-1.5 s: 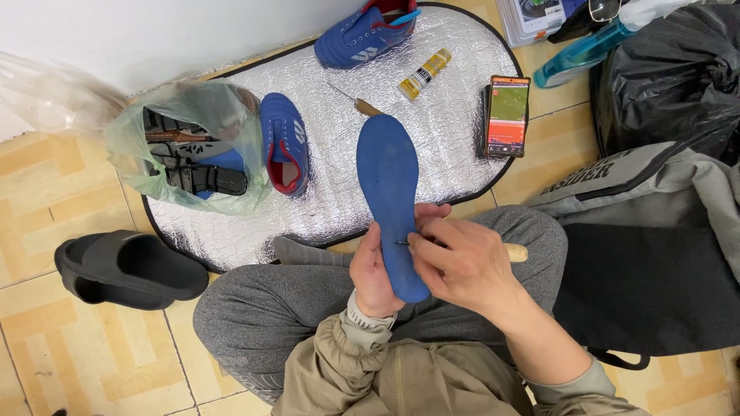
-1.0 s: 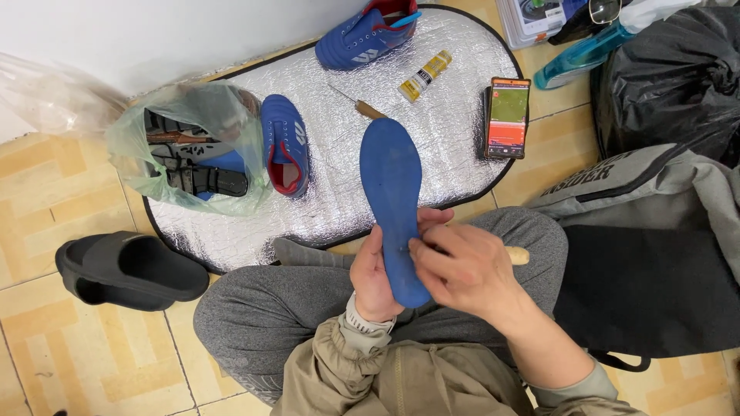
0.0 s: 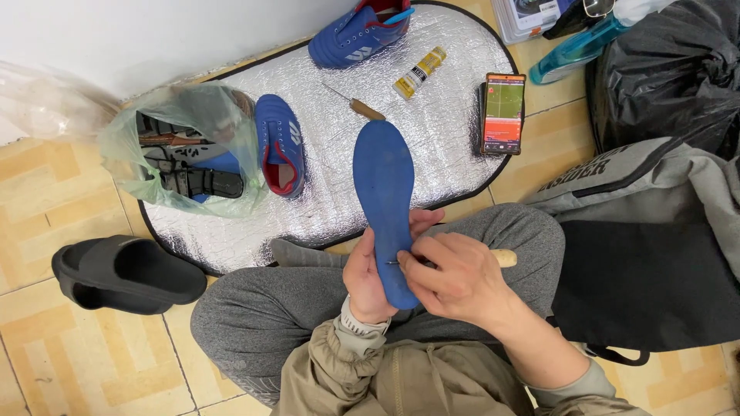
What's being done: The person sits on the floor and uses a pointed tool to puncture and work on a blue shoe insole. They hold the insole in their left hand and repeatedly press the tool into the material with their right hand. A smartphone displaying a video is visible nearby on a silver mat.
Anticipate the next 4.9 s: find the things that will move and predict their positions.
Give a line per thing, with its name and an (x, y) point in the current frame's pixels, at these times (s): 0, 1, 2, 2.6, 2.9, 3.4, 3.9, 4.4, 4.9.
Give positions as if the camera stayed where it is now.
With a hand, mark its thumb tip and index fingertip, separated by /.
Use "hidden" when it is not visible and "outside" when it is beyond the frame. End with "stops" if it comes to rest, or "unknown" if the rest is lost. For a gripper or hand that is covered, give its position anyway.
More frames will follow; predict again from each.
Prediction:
blue shoe insole: (386, 210) (386, 213) (393, 212) (403, 213) (405, 215) (403, 220) stops
pointed tool with pale wooden handle: (452, 260) (458, 248) (459, 256) (466, 248) (463, 248) (464, 253) (458, 259) (460, 254) (461, 247)
left hand: (367, 222)/(421, 201) (362, 230)/(417, 205) (366, 226)/(427, 204) (373, 228)/(407, 210) (373, 234)/(403, 220) (378, 233)/(412, 214) (379, 234)/(435, 216) (384, 225)/(421, 203) (369, 238)/(403, 219)
right hand: (408, 259)/(400, 261) (413, 245)/(407, 249) (412, 258)/(409, 261) (415, 248)/(409, 246) (414, 248)/(403, 246) (413, 256)/(402, 258) (412, 263)/(400, 260) (411, 254)/(401, 256) (414, 244)/(408, 245)

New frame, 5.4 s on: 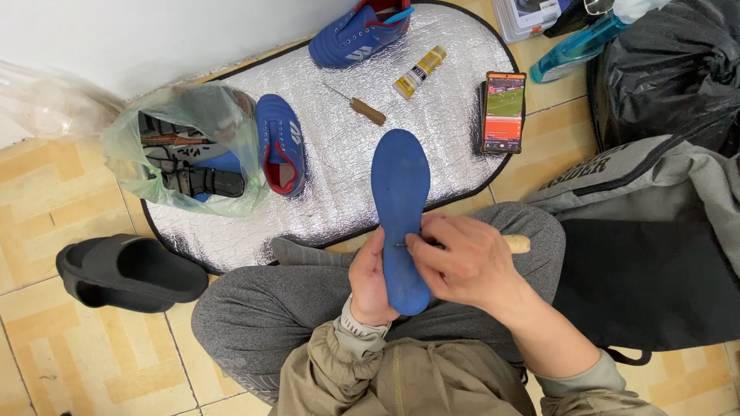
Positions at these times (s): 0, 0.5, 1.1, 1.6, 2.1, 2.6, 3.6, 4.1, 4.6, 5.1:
blue shoe insole: (400, 218) (405, 215) (359, 205) (303, 187) (304, 188) (342, 198) (395, 223) (400, 226) stops
pointed tool with pale wooden handle: (462, 244) (466, 251) hidden hidden (547, 163) (450, 232) (464, 270) (468, 264) (471, 257) (471, 248)
left hand: (372, 233)/(406, 212) (386, 229)/(440, 213) (339, 217)/(380, 198) (282, 205)/(324, 181) (285, 203)/(325, 179) (318, 210)/(359, 188) (374, 241)/(425, 218) (376, 242)/(435, 224) (382, 245)/(434, 227) (377, 246)/(415, 227)
right hand: (417, 239)/(412, 245) (419, 251)/(414, 254) (519, 137)/(530, 118) (525, 121)/(531, 87) (535, 144)/(535, 137) (411, 214)/(404, 207) (436, 286)/(414, 271) (436, 278)/(416, 265) (437, 269)/(418, 258) (426, 266)/(420, 251)

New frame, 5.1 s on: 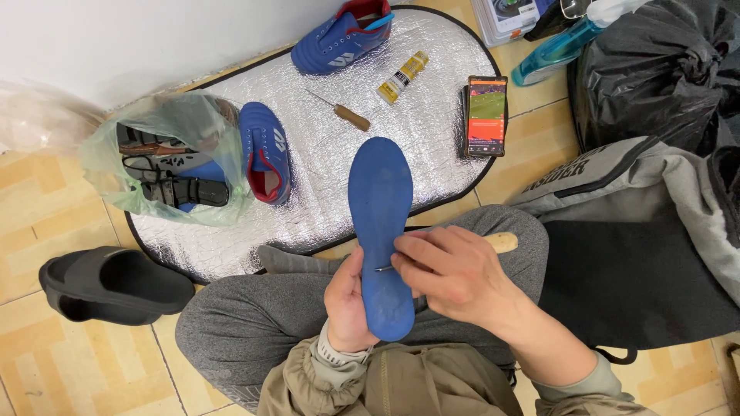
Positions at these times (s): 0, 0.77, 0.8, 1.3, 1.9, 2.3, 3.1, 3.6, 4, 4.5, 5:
left hand: (358, 255)/(395, 235) (358, 251)/(400, 236) (359, 252)/(395, 240) (355, 250)/(403, 224) (358, 250)/(408, 228) (361, 246)/(411, 225) (352, 242)/(389, 223) (356, 239)/(409, 217) (355, 253)/(388, 228) (356, 251)/(393, 226) (365, 247)/(417, 225)
right hand: (405, 274)/(398, 259) (404, 272)/(393, 262) (401, 268)/(394, 257) (402, 278)/(389, 272) (402, 271)/(388, 264) (398, 269)/(386, 260) (412, 238)/(386, 258) (403, 247)/(385, 267) (398, 271)/(394, 251) (393, 270)/(395, 257) (403, 276)/(393, 269)

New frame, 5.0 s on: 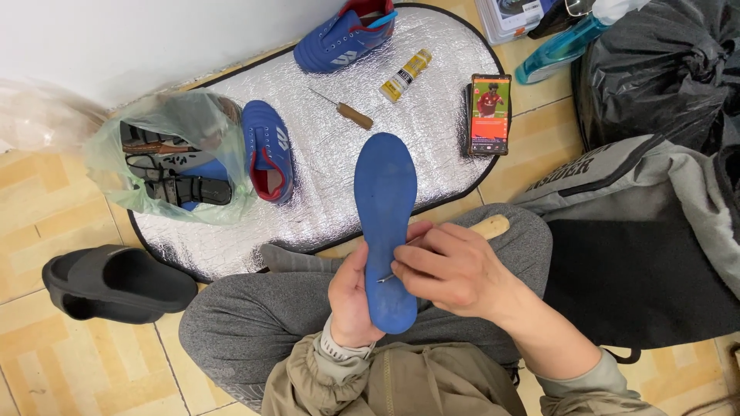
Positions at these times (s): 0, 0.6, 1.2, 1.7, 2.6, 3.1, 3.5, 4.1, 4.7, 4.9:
blue shoe insole: (385, 229) (393, 234) (399, 229) (398, 229) (407, 284) (406, 249) (421, 248) (419, 249) (414, 250) (407, 252)
pointed tool with pale wooden handle: (443, 252) (457, 240) (459, 245) (460, 247) (464, 266) (481, 248) (477, 258) (474, 256) (469, 258) (463, 259)
left hand: (366, 244)/(418, 222) (372, 250)/(416, 230) (375, 245)/(421, 226) (375, 246)/(416, 225) (391, 262)/(441, 266) (394, 258)/(401, 246) (407, 272)/(413, 253) (410, 272)/(416, 263) (408, 276)/(413, 270) (404, 275)/(409, 267)
right hand: (404, 274)/(395, 267) (400, 277)/(407, 252) (407, 274)/(408, 257) (409, 275)/(412, 256) (445, 264)/(441, 260) (459, 238)/(448, 231) (441, 259)/(430, 240) (430, 258)/(423, 248) (424, 259)/(421, 254) (422, 259)/(419, 252)

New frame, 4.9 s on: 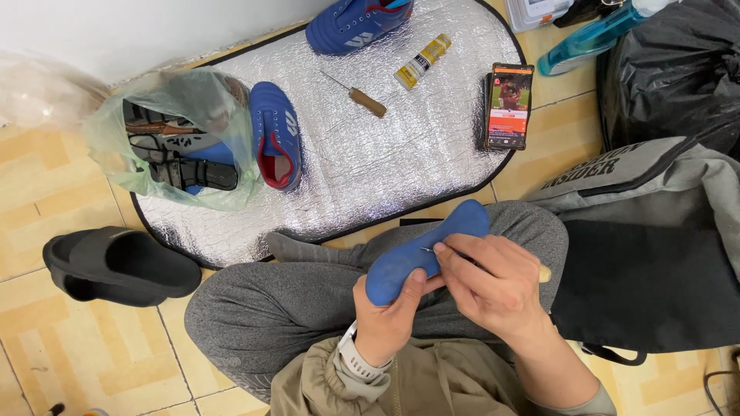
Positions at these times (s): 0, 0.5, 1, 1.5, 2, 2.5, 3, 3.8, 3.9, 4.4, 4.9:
right hand: (442, 260)/(440, 253) (440, 266)/(436, 261) (436, 266)/(431, 259) (437, 258)/(435, 256) (439, 268)/(436, 260) (439, 264)/(436, 257) (436, 268)/(437, 264) stops

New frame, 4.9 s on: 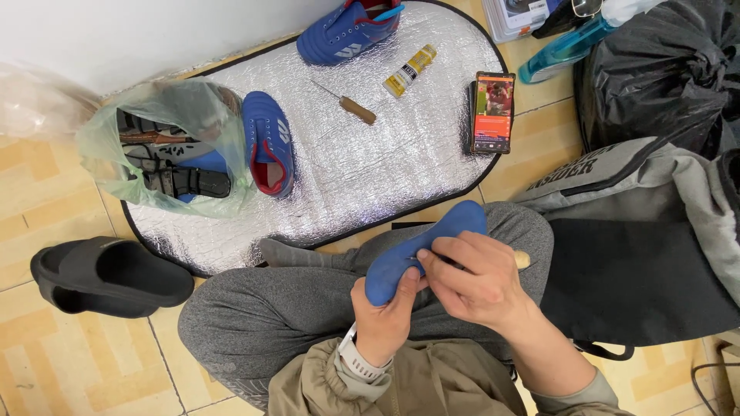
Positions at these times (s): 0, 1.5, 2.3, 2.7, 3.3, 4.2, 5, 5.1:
blue shoe insole: (422, 251) (416, 244) (420, 244) (416, 246) (416, 246) (414, 248) (362, 177) (363, 178)
pointed tool with pale wooden handle: (469, 259) (471, 252) (473, 254) (470, 254) (470, 253) (468, 260) (412, 184) (403, 182)
left hand: (414, 273)/(421, 267) (411, 266)/(416, 256) (415, 267)/(419, 250) (413, 268)/(418, 253) (414, 270)/(419, 258) (412, 271)/(415, 262) (361, 189)/(366, 184) (357, 193)/(362, 182)
right hand: (426, 266)/(423, 257) (426, 253)/(421, 244) (432, 253)/(427, 244) (430, 251)/(425, 245) (431, 251)/(427, 245) (426, 260)/(421, 251) (371, 166)/(362, 170) (371, 166)/(360, 169)

